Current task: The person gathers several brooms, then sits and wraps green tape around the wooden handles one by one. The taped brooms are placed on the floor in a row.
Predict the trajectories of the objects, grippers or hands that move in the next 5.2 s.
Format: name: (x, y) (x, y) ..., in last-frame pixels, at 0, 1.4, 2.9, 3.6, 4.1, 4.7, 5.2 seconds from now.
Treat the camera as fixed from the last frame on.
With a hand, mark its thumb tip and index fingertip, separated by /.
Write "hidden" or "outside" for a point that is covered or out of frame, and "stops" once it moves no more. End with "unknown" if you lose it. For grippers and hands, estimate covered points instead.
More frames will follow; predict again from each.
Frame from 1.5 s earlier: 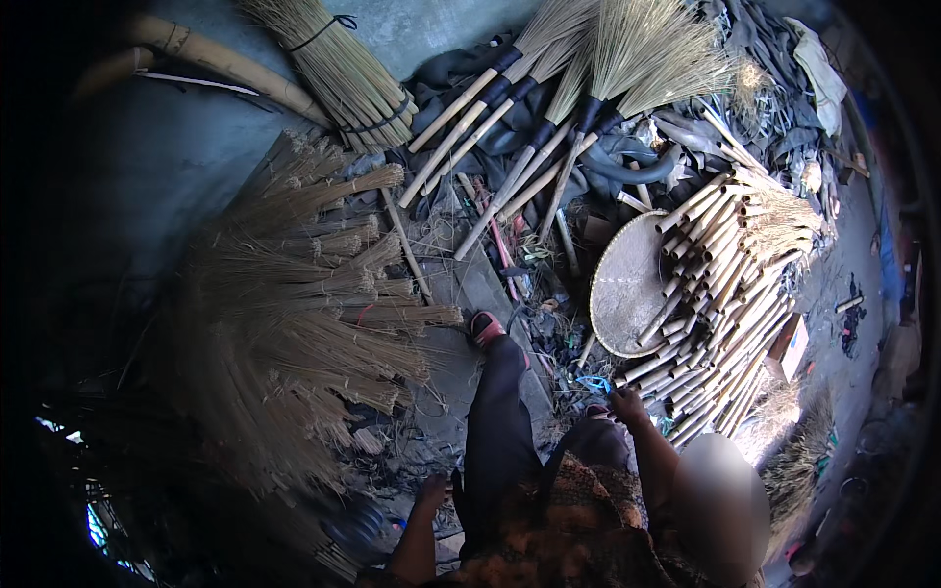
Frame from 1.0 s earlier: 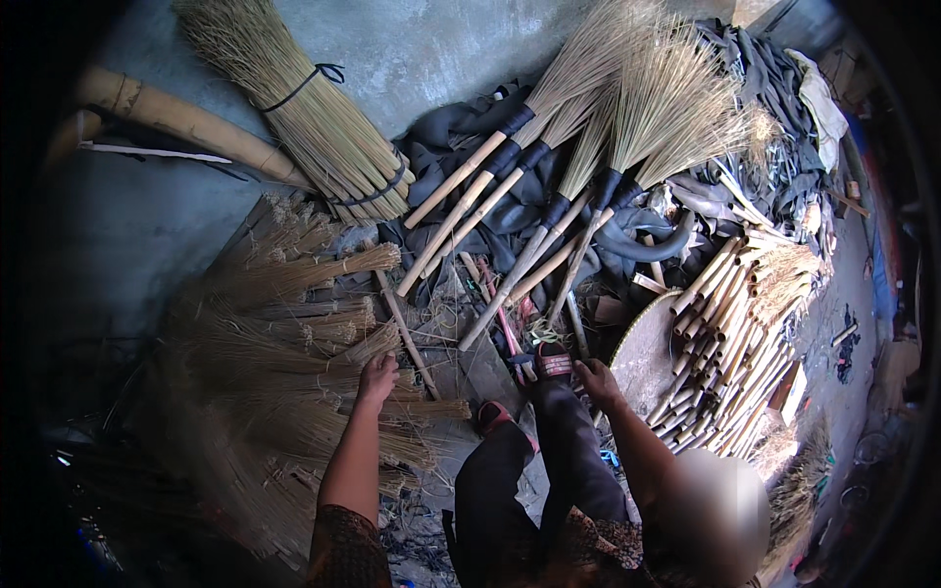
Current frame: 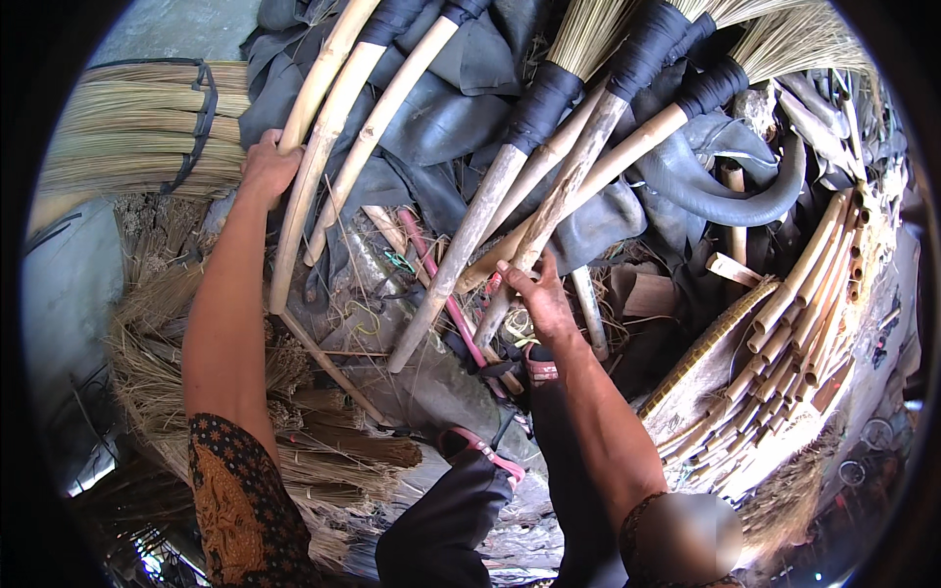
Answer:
bunch of wooden-handled brooms: (529, 103) (868, 402) hidden hidden hidden hidden hidden
left hand: (304, 152)/(282, 134) (500, 568)/(533, 496) (343, 548)/(327, 494) outside unknown
right hand: (502, 266)/(528, 249) (638, 521)/(636, 452) outside outside unknown

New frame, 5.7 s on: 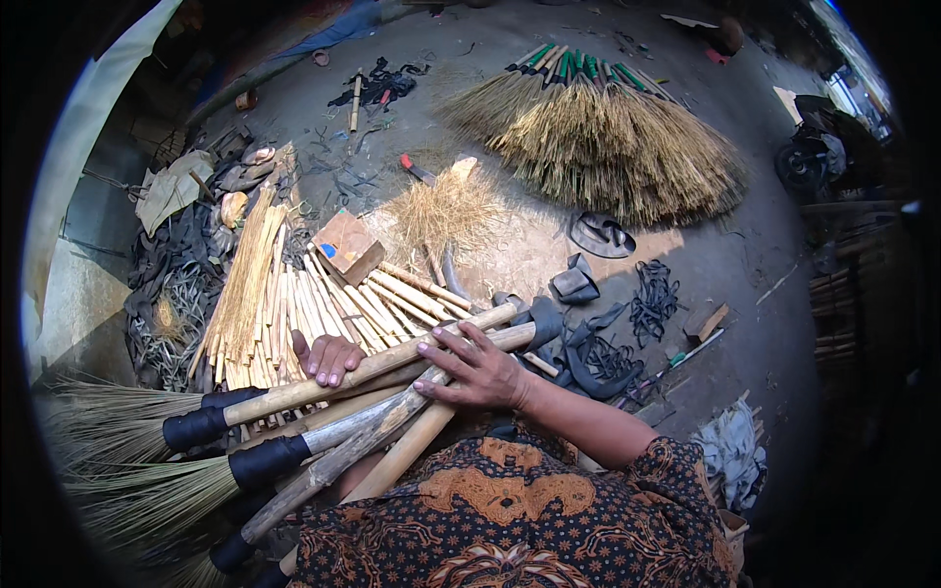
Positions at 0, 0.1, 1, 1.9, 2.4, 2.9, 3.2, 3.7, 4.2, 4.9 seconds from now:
bunch of wooden-handled brooms: (265, 456) (270, 435) (335, 85) (335, 5) outside outside outside outside outside outside
left hand: (292, 326)/(307, 372) (297, 307)/(311, 351) (361, 64)/(373, 64) (321, 3)/(324, 2) outside outside outside outside outside outside
right hand: (445, 386)/(416, 382) (448, 361)/(419, 357) (458, 78)/(437, 67) (378, 15)/outside outside outside outside outside outside outside

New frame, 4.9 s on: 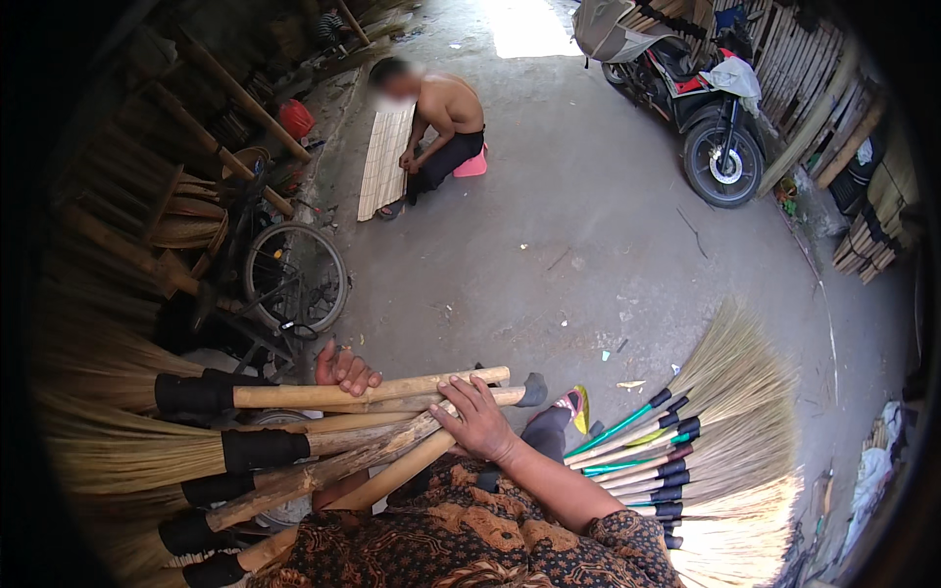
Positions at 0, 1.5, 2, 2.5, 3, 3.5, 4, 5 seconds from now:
bunch of wooden-handled brooms: (272, 448) (613, 275) (603, 271) (558, 264) (555, 276) (557, 304) (575, 292) (575, 292)
left hand: (331, 344)/(335, 382) (587, 247)/(599, 275) (577, 254)/(575, 274) (483, 247)/(479, 263) (485, 254)/(483, 273) (490, 319)/(490, 326) (399, 284)/(408, 283) (445, 184)/(444, 181)
right hand: (449, 449)/(432, 407) (593, 276)/(587, 291) (582, 267)/(561, 273) (490, 253)/(476, 260) (490, 268)/(487, 288) (506, 324)/(506, 341) (391, 339)/(398, 341) (456, 307)/(448, 304)

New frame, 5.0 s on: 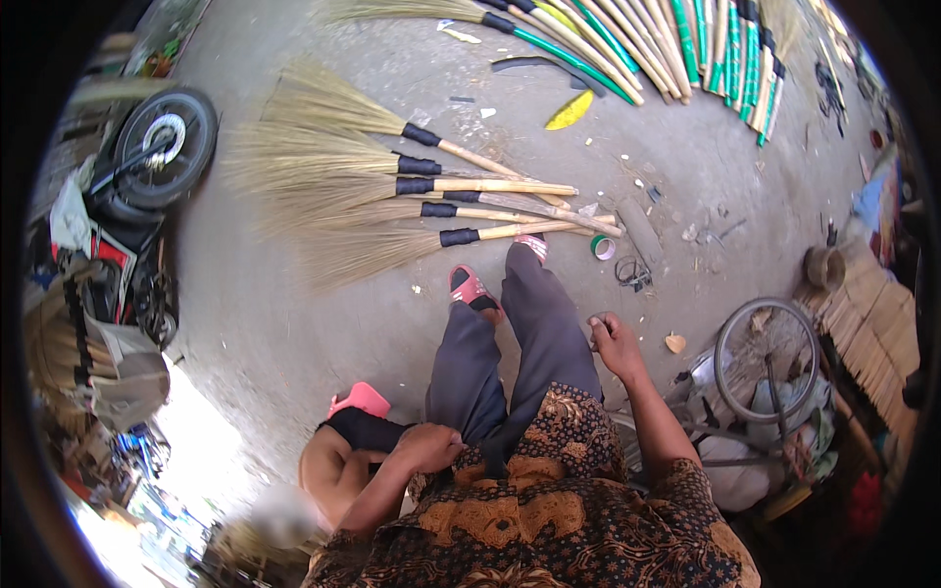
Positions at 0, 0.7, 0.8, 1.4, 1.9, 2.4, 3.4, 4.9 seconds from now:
straw broom with pale wooden handle: (423, 185) (423, 185) (423, 185) (416, 146) (509, 215) (514, 239) (514, 239) (509, 232)
roll of green tape: (603, 247) (603, 247) (603, 247) (616, 257) (663, 260) (573, 202) (571, 244) (573, 260)
left hand: (462, 448)/(455, 449) (418, 265)/(414, 263) (401, 218)/(398, 200) (394, 161)/(395, 141) (499, 239)/(503, 204) (541, 203)/(541, 194) (548, 216)/(545, 212) (538, 241)/(560, 215)
right hand: (594, 321)/(594, 332) (590, 284)/(592, 288) (585, 274)/(588, 276) (615, 255)/(618, 258) (671, 282)/(672, 269) (577, 213)/(593, 197) (558, 254)/(574, 245) (573, 247)/(580, 265)

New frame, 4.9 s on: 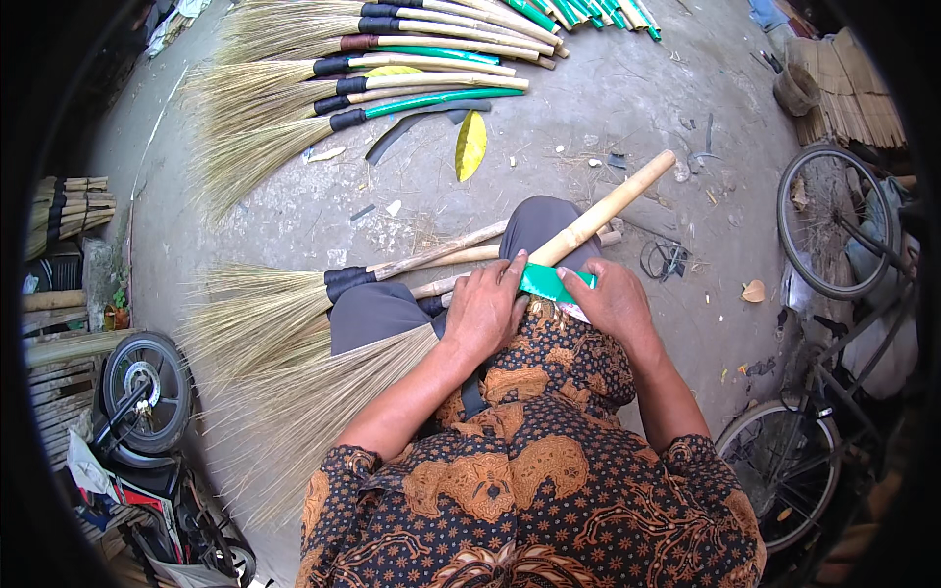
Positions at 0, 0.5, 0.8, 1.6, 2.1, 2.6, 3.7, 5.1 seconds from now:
straw broom with pale wooden handle: (478, 316) (473, 310) (472, 308) (460, 297) (453, 295) (445, 293) (444, 276) (460, 286)
roll of green tape: (576, 291) (573, 288) (572, 285) (560, 263) (547, 261) (541, 258) (541, 239) (582, 244)
left hand: (520, 302)/(520, 250) (515, 302)/(520, 261) (506, 300)/(510, 262) (499, 293)/(477, 263) (487, 289)/(475, 253) (487, 279)/(466, 251) (490, 246)/(471, 238) (515, 233)/(511, 251)
right hand: (562, 275)/(590, 291) (558, 271)/(583, 286) (560, 272)/(585, 286) (538, 251)/(555, 259) (523, 252)/(539, 257) (519, 250)/(534, 257) (522, 229)/(539, 240) (565, 230)/(587, 239)

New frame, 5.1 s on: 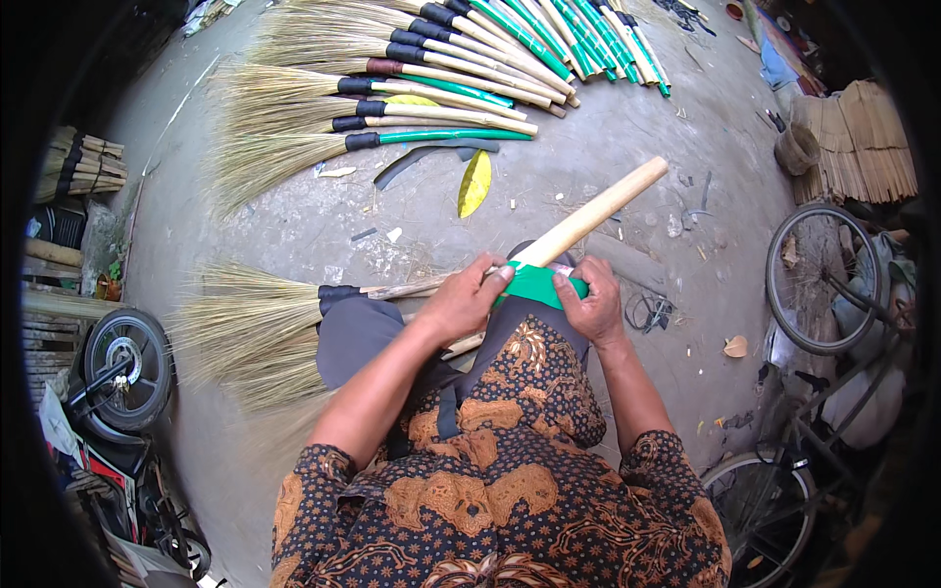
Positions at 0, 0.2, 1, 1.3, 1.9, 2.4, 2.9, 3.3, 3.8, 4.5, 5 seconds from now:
straw broom with pale wooden handle: (448, 316) (445, 326) (413, 337) (404, 342) (374, 352) (372, 356) (357, 357) (353, 359) (370, 367) (338, 356) (335, 364)
roll of green tape: (568, 288) (558, 286) (560, 289) (552, 281) (541, 278) (545, 265) (537, 256) (534, 248) (539, 240) (537, 235) (535, 233)
left hand: (506, 272)/(500, 289) (504, 274)/(491, 270) (508, 258)/(488, 284) (497, 263)/(476, 270) (488, 270)/(461, 263) (479, 264)/(457, 274) (470, 275)/(451, 288) (463, 248)/(432, 242) (465, 259)/(455, 275) (462, 246)/(447, 268) (459, 253)/(443, 268)
right hand: (553, 274)/(573, 284) (545, 277)/(562, 281) (543, 272)/(558, 285) (536, 268)/(551, 283) (528, 263)/(546, 279) (528, 250)/(545, 264) (524, 240)/(541, 254) (524, 235)/(540, 248) (524, 223)/(540, 236) stops

